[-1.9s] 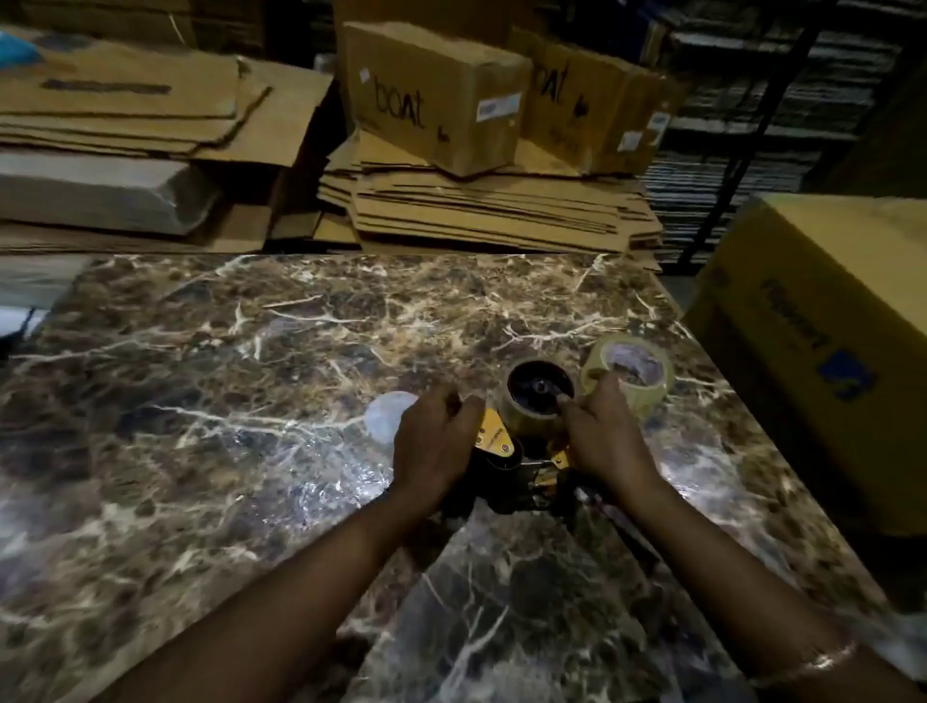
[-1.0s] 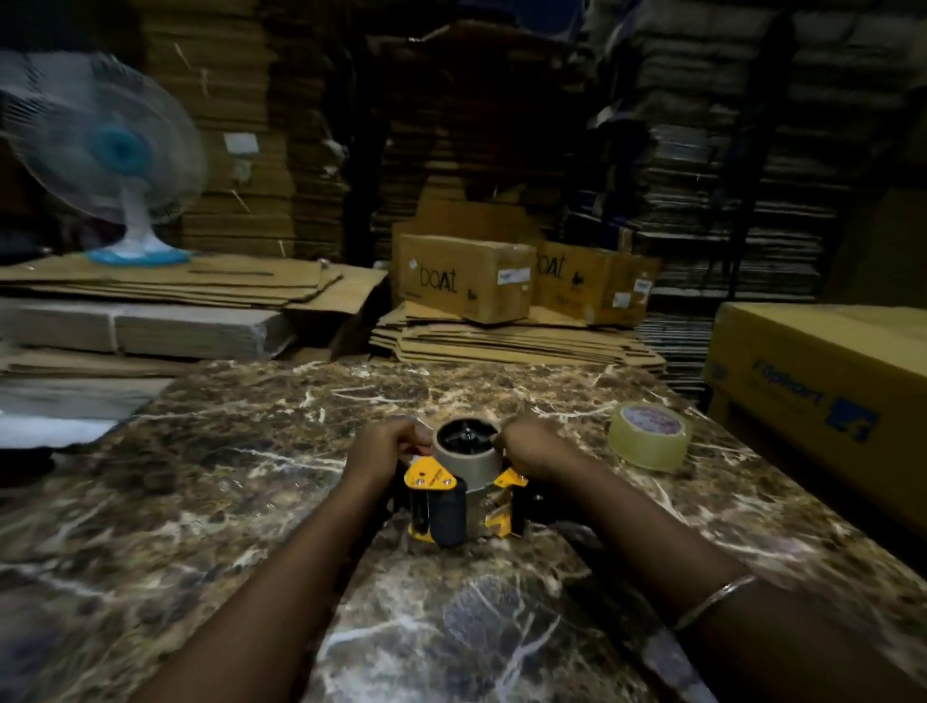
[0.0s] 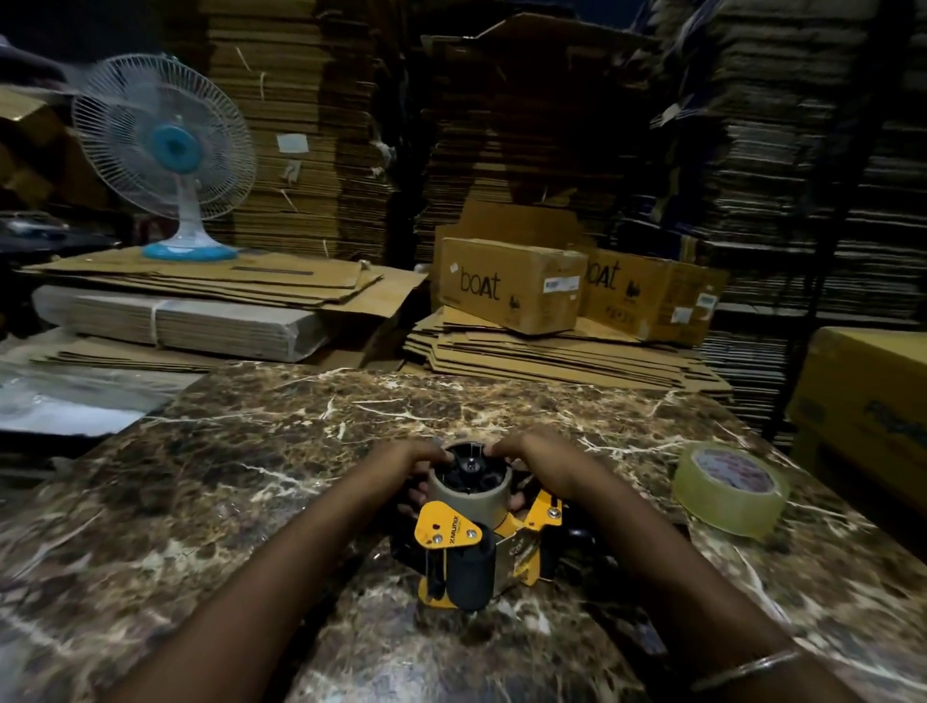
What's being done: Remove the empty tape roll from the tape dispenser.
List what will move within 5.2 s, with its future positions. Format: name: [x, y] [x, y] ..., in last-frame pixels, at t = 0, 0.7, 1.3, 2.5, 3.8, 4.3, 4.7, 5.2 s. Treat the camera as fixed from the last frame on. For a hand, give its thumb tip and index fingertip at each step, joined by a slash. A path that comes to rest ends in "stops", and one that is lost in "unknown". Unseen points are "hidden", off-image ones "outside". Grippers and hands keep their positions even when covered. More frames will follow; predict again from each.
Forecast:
empty cardboard tape roll: [471, 484] [468, 491] [468, 492] [465, 474] [470, 473] [470, 470] [475, 467] [526, 430]
left hand: [447, 460]/[448, 472] [464, 467]/[458, 473] [454, 469]/[452, 472] [444, 431]/[441, 474] [436, 527]/[457, 472] [433, 517]/[457, 473] [429, 521]/[453, 477] [437, 529]/[454, 473]
right hand: [489, 452]/[493, 470] [482, 470]/[487, 483] [483, 467]/[489, 482] [488, 453]/[493, 469] [470, 501]/[475, 408] [466, 497]/[478, 403] [470, 492]/[478, 405] [507, 428]/[551, 387]

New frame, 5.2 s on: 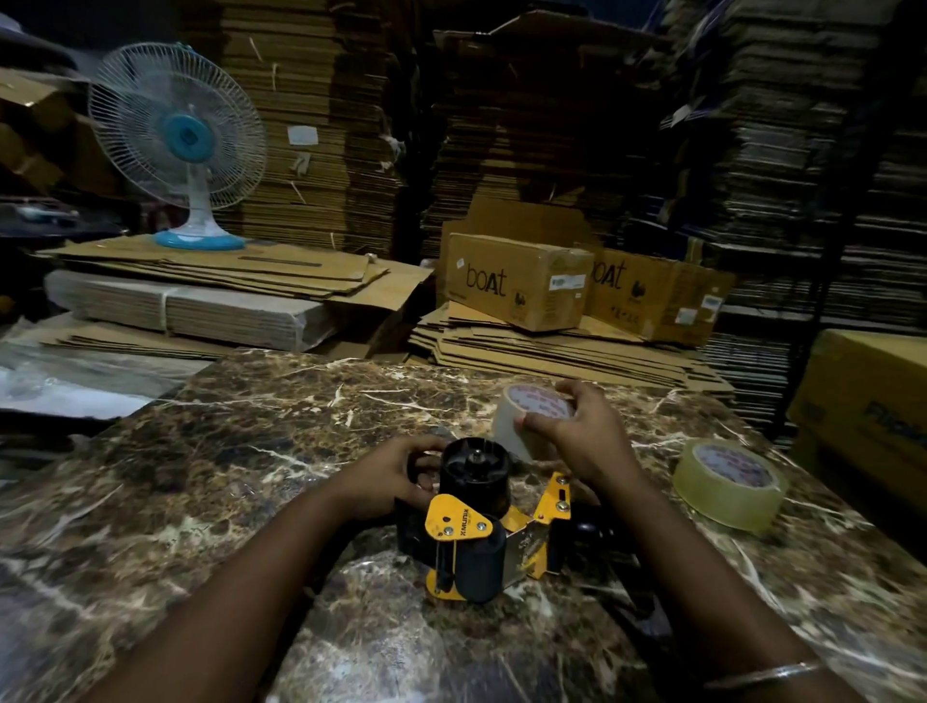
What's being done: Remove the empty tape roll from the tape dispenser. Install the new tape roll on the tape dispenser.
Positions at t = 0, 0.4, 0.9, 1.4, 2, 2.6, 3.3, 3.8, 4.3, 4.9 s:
yellow and black tape dispenser: [492, 530] [493, 534] [500, 531] [529, 565] [484, 565] [479, 553] stops
empty cardboard tape roll: [532, 420] [554, 439] [565, 443] stops
full yellowish clear tape roll: [730, 483] [730, 483] [730, 483] [730, 483] [730, 483] [733, 479] [716, 443] [597, 417] [574, 410] [559, 394]
left hand: [443, 513]/[460, 460] [439, 467]/[457, 461] [450, 467]/[459, 450] [462, 451]/[462, 465] [481, 448]/[480, 460] [517, 418]/[494, 422] [524, 430]/[514, 436] [487, 383]/[488, 376] [511, 381]/[505, 372] [535, 412]/[500, 363]
right hand: [513, 418]/[557, 380] [532, 442]/[573, 414] [567, 475]/[563, 465] [557, 546]/[571, 537] [471, 536]/[514, 560] [685, 493]/[708, 473] [690, 459]/[730, 445] [656, 436]/[622, 415] [614, 418]/[613, 416] [601, 399]/[553, 437]

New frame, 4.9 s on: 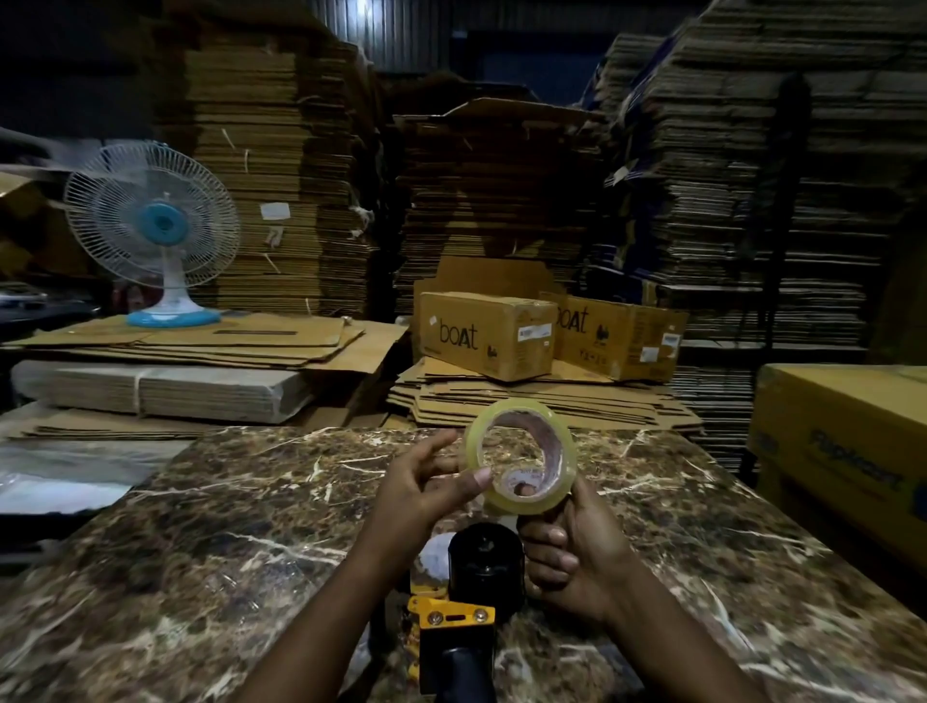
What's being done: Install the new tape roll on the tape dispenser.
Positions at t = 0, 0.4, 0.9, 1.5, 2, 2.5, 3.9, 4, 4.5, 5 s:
full yellowish clear tape roll: [521, 457] [510, 460] [518, 477] [522, 488] [520, 491] [535, 487] [546, 501] [543, 509] [519, 519] [493, 528]
left hand: [496, 480]/[465, 432] [478, 470]/[467, 453] [481, 476]/[475, 450] [464, 468]/[467, 451] [457, 468]/[464, 464] [458, 468]/[463, 475] [445, 562]/[465, 492] [457, 548]/[468, 491] [447, 498]/[446, 488] [415, 522]/[417, 507]
right hand: [560, 458]/[517, 499] [558, 449]/[543, 429] [520, 498]/[540, 433] [543, 496]/[536, 439] [554, 499]/[531, 440] [555, 484]/[550, 462] [551, 464]/[537, 502] [547, 470]/[543, 520] [514, 478]/[512, 521] [494, 490]/[497, 511]

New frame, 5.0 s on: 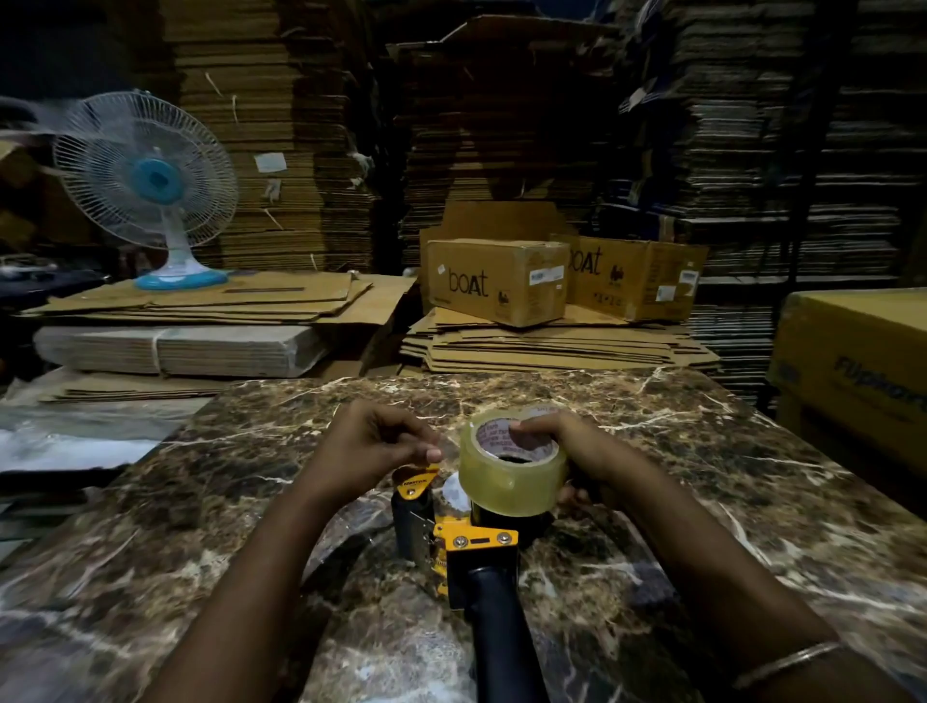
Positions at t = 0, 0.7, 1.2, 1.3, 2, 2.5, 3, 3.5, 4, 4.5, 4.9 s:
yellow and black tape dispenser: [479, 554] [479, 554] [479, 554] [479, 554] [479, 554] [479, 554] [479, 554] [479, 554] [475, 551] [460, 549] [456, 546]
full yellowish clear tape roll: [513, 459] [507, 464] [504, 466] [504, 466] [499, 466] [497, 469] [494, 479] [500, 490] [494, 485] stops
left hand: [435, 457]/[436, 443] [441, 487]/[436, 471] [422, 490]/[423, 482] [422, 496]/[424, 487] [463, 401]/[468, 421] [487, 414]/[495, 438] [475, 434]/[477, 447] [491, 448]/[494, 438] [457, 392]/[478, 408] [408, 534]/[431, 502] [413, 539]/[398, 521]
right hand: [512, 425]/[516, 446] [486, 508]/[505, 414] [482, 514]/[504, 406] [484, 514]/[504, 404] [468, 501]/[496, 405] [470, 504]/[496, 402] [474, 518]/[481, 426] [469, 537]/[488, 443] [452, 531]/[494, 445] [447, 515]/[510, 451] [445, 513]/[513, 451]

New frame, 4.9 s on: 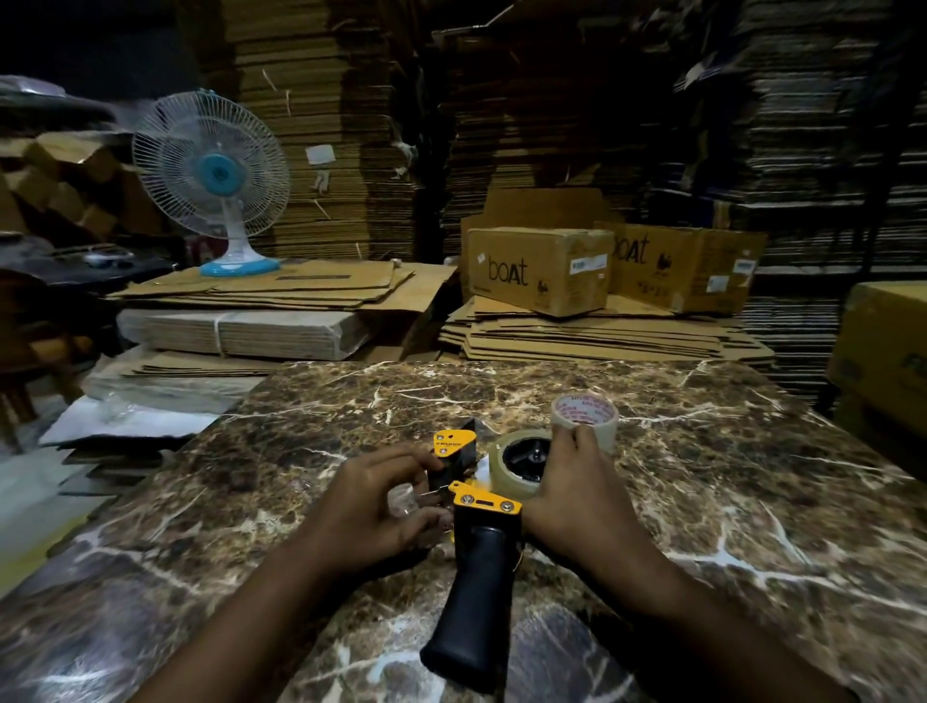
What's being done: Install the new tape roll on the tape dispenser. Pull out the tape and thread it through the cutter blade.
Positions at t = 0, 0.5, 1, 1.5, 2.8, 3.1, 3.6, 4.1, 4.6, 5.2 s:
yellow and black tape dispenser: [485, 520] [487, 519] [487, 520] [479, 523] [469, 525] [458, 525] [463, 527] [465, 527] stops
full yellowish clear tape roll: [524, 464] [523, 462] [520, 463] [518, 470] [491, 461] [484, 463] [524, 502] stops
left hand: [445, 511]/[432, 493] [476, 462]/[472, 454] [475, 480]/[474, 463] [457, 478]/[462, 476] [391, 514]/[388, 517] [386, 510]/[386, 515] [385, 509]/[387, 515] [402, 531]/[393, 518] [399, 517]/[395, 518] [347, 529]/[349, 519]
right hand: [475, 489]/[545, 436] [475, 488]/[546, 432] [476, 491]/[547, 431] [493, 480]/[534, 441] [453, 526]/[494, 517] [434, 504]/[458, 474] [396, 509]/[382, 477] [398, 508]/[390, 475] [392, 512]/[372, 463] [399, 544]/[382, 443]

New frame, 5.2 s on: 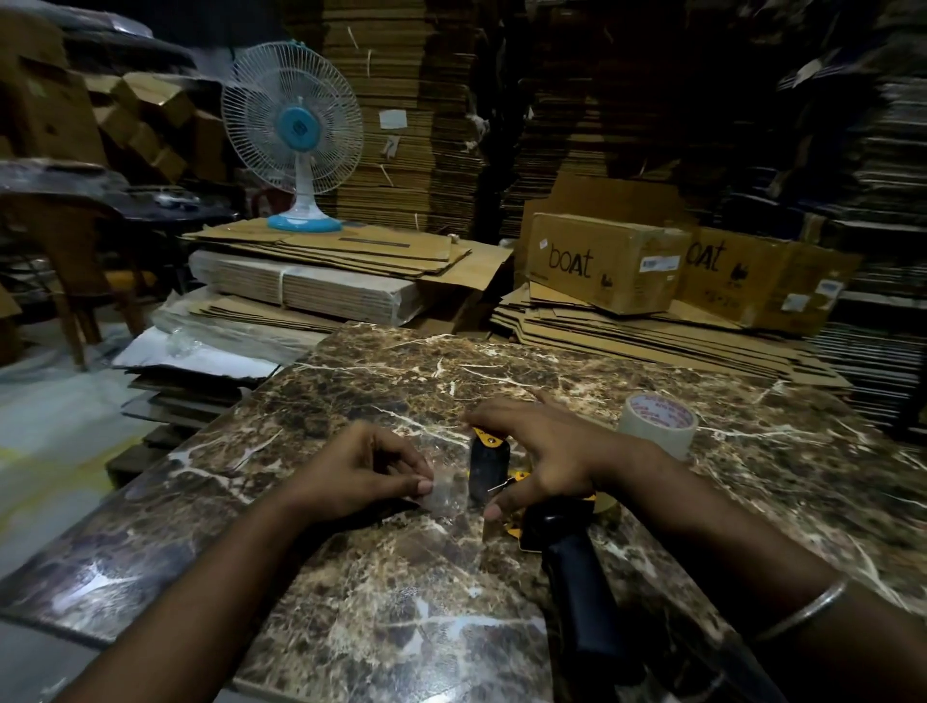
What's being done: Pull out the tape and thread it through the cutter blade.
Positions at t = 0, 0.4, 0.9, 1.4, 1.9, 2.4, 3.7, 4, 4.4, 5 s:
yellow and black tape dispenser: [553, 510] [553, 508] [556, 512] [552, 509] [555, 509] [548, 511] [547, 467] [550, 469] [549, 466] [545, 515]
left hand: [427, 489]/[428, 481] [421, 470]/[425, 468] [420, 442]/[426, 445] [446, 435]/[450, 432] [444, 425]/[450, 434] [442, 430]/[452, 427] [420, 440]/[410, 453] [457, 439]/[450, 456] [429, 467]/[424, 469] [451, 435]/[453, 434]
right hand: [481, 513]/[463, 412] [481, 512]/[466, 420] [481, 513]/[464, 415] [478, 505]/[461, 425] [471, 477]/[474, 398] [455, 459]/[468, 415] [465, 458]/[484, 444] [464, 453]/[475, 445] [457, 436]/[473, 443] [619, 510]/[605, 546]

